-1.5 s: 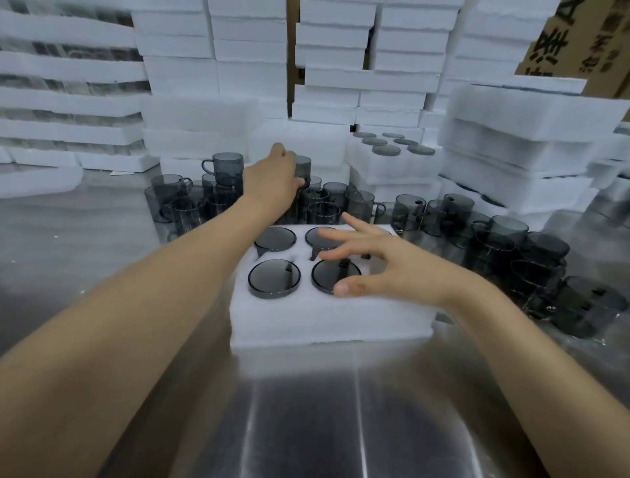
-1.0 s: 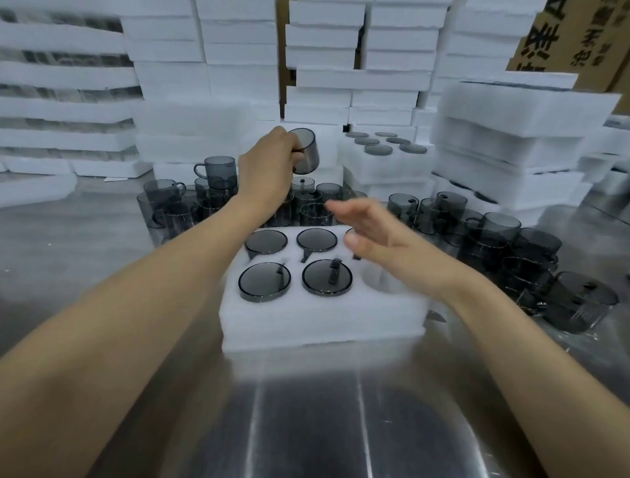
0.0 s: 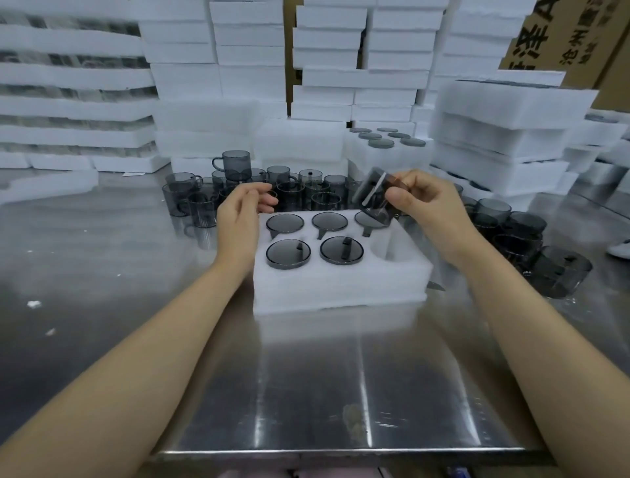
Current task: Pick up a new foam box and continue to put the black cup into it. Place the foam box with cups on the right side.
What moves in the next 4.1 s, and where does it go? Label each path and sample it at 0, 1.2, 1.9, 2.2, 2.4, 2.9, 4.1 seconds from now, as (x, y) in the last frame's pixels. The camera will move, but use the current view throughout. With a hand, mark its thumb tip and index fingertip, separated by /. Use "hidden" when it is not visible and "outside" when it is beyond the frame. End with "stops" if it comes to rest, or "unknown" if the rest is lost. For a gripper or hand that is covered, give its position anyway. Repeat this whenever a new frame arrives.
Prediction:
white foam box: (340, 261) (340, 261) (343, 262) (350, 239) (377, 178) (395, 112) (392, 125)
white foam box: (300, 136) (300, 136) (300, 136) (300, 136) (300, 136) (300, 136) (299, 117)
smoky black glass cup: (373, 191) (388, 248) (392, 248) (406, 242) (443, 179) (418, 94) (385, 111)
left hand: (250, 194)/(270, 190) (254, 200)/(275, 199) (271, 212)/(263, 193) (278, 184)/(269, 170) (271, 182)/(280, 178) (289, 203)/(308, 208) (295, 212)/(313, 219)
right hand: (386, 194)/(397, 200) (387, 259)/(361, 234) (393, 232)/(386, 228) (412, 205)/(394, 197) (451, 157)/(422, 158) (409, 95)/(431, 111) (321, 148)/(312, 130)

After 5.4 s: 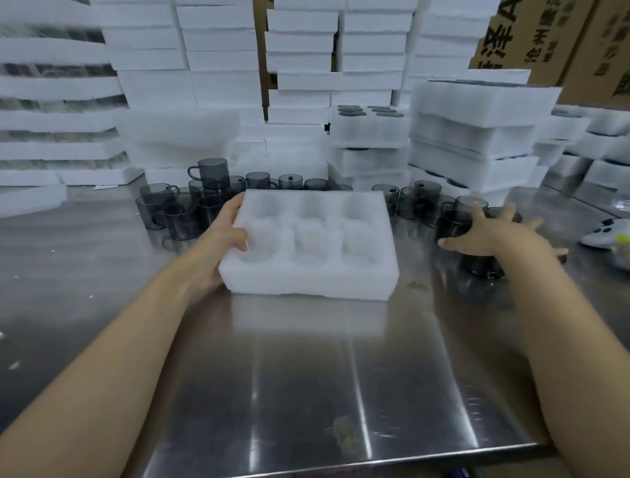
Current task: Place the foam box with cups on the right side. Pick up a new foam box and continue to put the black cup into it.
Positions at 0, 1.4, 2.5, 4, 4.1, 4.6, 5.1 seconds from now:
white foam box: (311, 244) (324, 292) (338, 280) (339, 280) (340, 280) (342, 274) (334, 289)
smoky black glass cup: hidden (388, 222) (297, 210) (287, 230) stops
left hand: (244, 249)/(259, 196) (261, 260)/(274, 241) (274, 243)/(290, 196) (272, 239)/(291, 204) (272, 236)/(288, 205) (271, 232)/(290, 213) (267, 241)/(294, 220)
right hand: (438, 238)/(473, 201) (373, 212)/(372, 207) (326, 224)/(304, 210) (303, 243)/(287, 220) (298, 244)/(282, 222) (399, 208)/(376, 201) (427, 222)/(389, 230)

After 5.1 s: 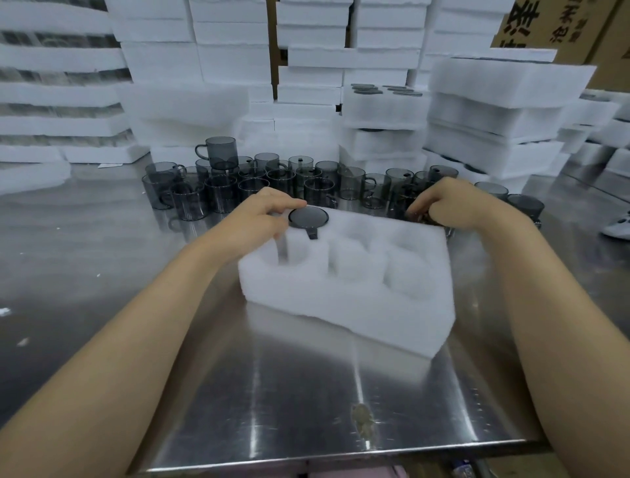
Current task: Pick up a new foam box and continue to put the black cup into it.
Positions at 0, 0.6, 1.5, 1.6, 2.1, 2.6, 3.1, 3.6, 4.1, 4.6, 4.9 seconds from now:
white foam box: (349, 274) (353, 256) (351, 251) stops
smoky black glass cup: (425, 209) (397, 168) (344, 193) (348, 197) (348, 203) (347, 209) stops
smoky black glass cup: hidden hidden (446, 211) (446, 211) (446, 211) (444, 212) (443, 213) (429, 178) (402, 174) (393, 195) (390, 206)
left hand: (278, 223)/(307, 202) (273, 225)/(298, 191) (279, 220)/(304, 199) stops
right hand: (445, 207)/(404, 215) (405, 166)/(402, 165) (357, 190)/(347, 190) (358, 192)/(346, 191) (355, 189)/(345, 191) (362, 197)/(358, 203) (420, 209)/(450, 222) (433, 142)/(437, 159) (411, 165)/(406, 154) (382, 179)/(395, 176) (379, 181)/(387, 169)

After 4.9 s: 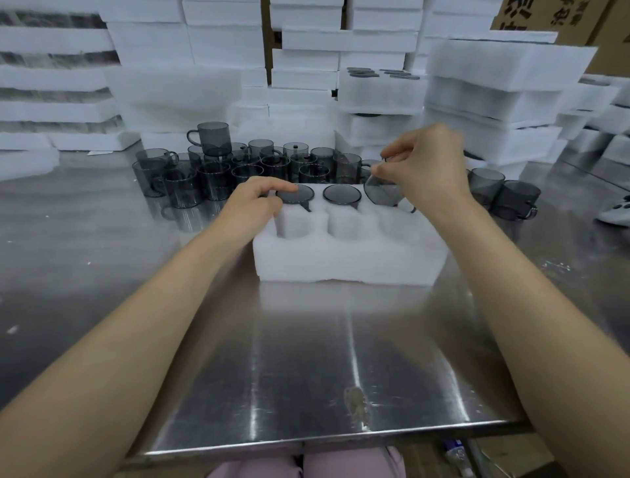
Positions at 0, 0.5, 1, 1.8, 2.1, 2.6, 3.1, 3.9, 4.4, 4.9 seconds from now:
white foam box: (349, 235) (348, 235) (349, 234) (350, 234) (348, 236) (301, 242) (321, 236) (354, 230) stops
smoky black glass cup: hidden hidden hidden hidden (396, 169) (397, 174) (405, 151) (312, 199) (303, 212) (305, 215)
left hand: (274, 204)/(299, 186) (274, 204)/(299, 185) (274, 205)/(299, 185) (273, 204)/(299, 187) (271, 203)/(293, 183) (233, 211)/(251, 176) (248, 207)/(264, 166) (278, 216)/(298, 178) (276, 196)/(291, 175) (281, 198)/(292, 173)
right hand: (375, 166)/(383, 154) (362, 190)/(363, 183) (367, 174)/(372, 161) (378, 203)/(375, 183) (398, 168)/(393, 175) (397, 203)/(392, 177) (413, 164)/(415, 159) (320, 203)/(309, 182) (311, 216)/(297, 198) (313, 195)/(297, 178)

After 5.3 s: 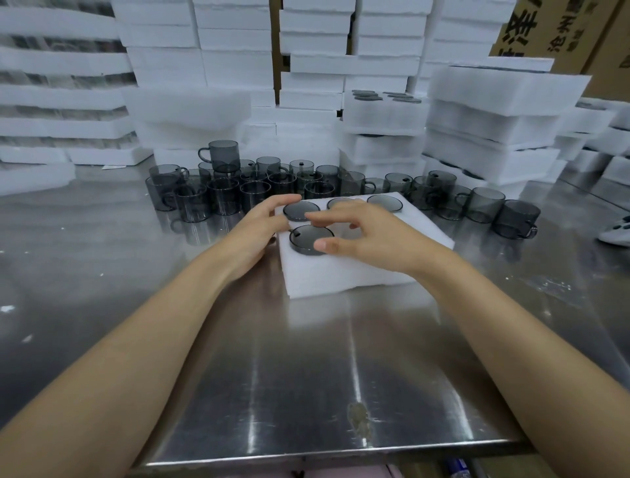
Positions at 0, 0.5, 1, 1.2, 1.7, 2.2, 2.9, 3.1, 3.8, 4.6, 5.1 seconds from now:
smoky black glass cup: (451, 203) (451, 203) (451, 203) (447, 203) (448, 207) (446, 204) (365, 224) (366, 229) (360, 234) stops
smoky black glass cup: (255, 194) (255, 194) (255, 194) (255, 194) (255, 194) (255, 194) (255, 194) (255, 194) (255, 194) (252, 198) (343, 185)
left hand: (293, 229)/(306, 200) (293, 231)/(307, 204) (287, 233)/(307, 201) (284, 233)/(307, 201) (287, 232)/(308, 203) (289, 232)/(309, 201) (288, 235)/(310, 205) (287, 235)/(309, 205) (271, 209)/(291, 201) (263, 209)/(251, 186) (338, 221)/(337, 215)
right hand: (313, 241)/(303, 214) (353, 200)/(345, 174) (455, 218)/(451, 187) (454, 219)/(453, 183) (448, 210)/(428, 201) (426, 211)/(440, 187) (349, 240)/(340, 208) (358, 235)/(345, 209) (358, 240)/(346, 221) (357, 245)/(344, 227) (352, 207)/(348, 150)

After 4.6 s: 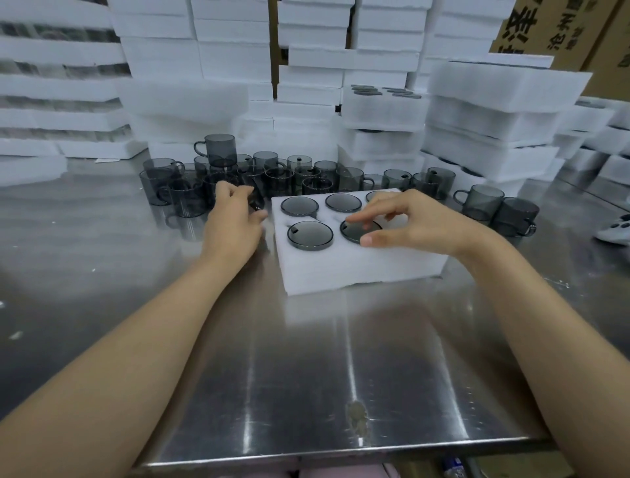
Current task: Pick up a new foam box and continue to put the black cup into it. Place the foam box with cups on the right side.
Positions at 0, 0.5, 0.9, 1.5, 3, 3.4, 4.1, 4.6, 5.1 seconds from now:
white foam box: (359, 241) (359, 241) (359, 241) (362, 244) (361, 228) (351, 218) (354, 209) (357, 212) (360, 80)
smoky black glass cup: (299, 206) (299, 206) (299, 206) (299, 206) (301, 190) (294, 183) (303, 174) (301, 176) (333, 15)
smoky black glass cup: (343, 202) (343, 202) (343, 202) (343, 202) (347, 187) (339, 178) (351, 171) (349, 174) (381, 30)
smoky black glass cup: (383, 197) (383, 197) (383, 197) (383, 197) (391, 182) (380, 173) (395, 168) (394, 171) (433, 51)
smoky black glass cup: (310, 235) (310, 235) (310, 235) (310, 235) (309, 232) (302, 224) (310, 229) (307, 227) (308, 38)
smoky black glass cup: (360, 231) (360, 231) (360, 231) (360, 231) (361, 227) (352, 215) (361, 222) (359, 223) (364, 58)
smoky black glass cup: (249, 192) (343, 180) (396, 178) (413, 215) (414, 215) (403, 202) (410, 217) (411, 217) (421, 75)
left hand: (260, 204)/(248, 181) (336, 216)/(336, 211) (311, 210)/(312, 184) (327, 225)/(322, 231) (308, 201)/(291, 194) (306, 198)/(300, 176) (311, 201)/(290, 153) (309, 201)/(291, 164) (263, 180)/(275, 174)
right hand: (356, 241)/(343, 223) (351, 203)/(347, 143) (374, 190)/(384, 155) (389, 227)/(395, 193) (416, 220)/(402, 183) (400, 202)/(411, 167) (386, 222)/(386, 179) (397, 204)/(390, 178) (440, 78)/(423, 79)

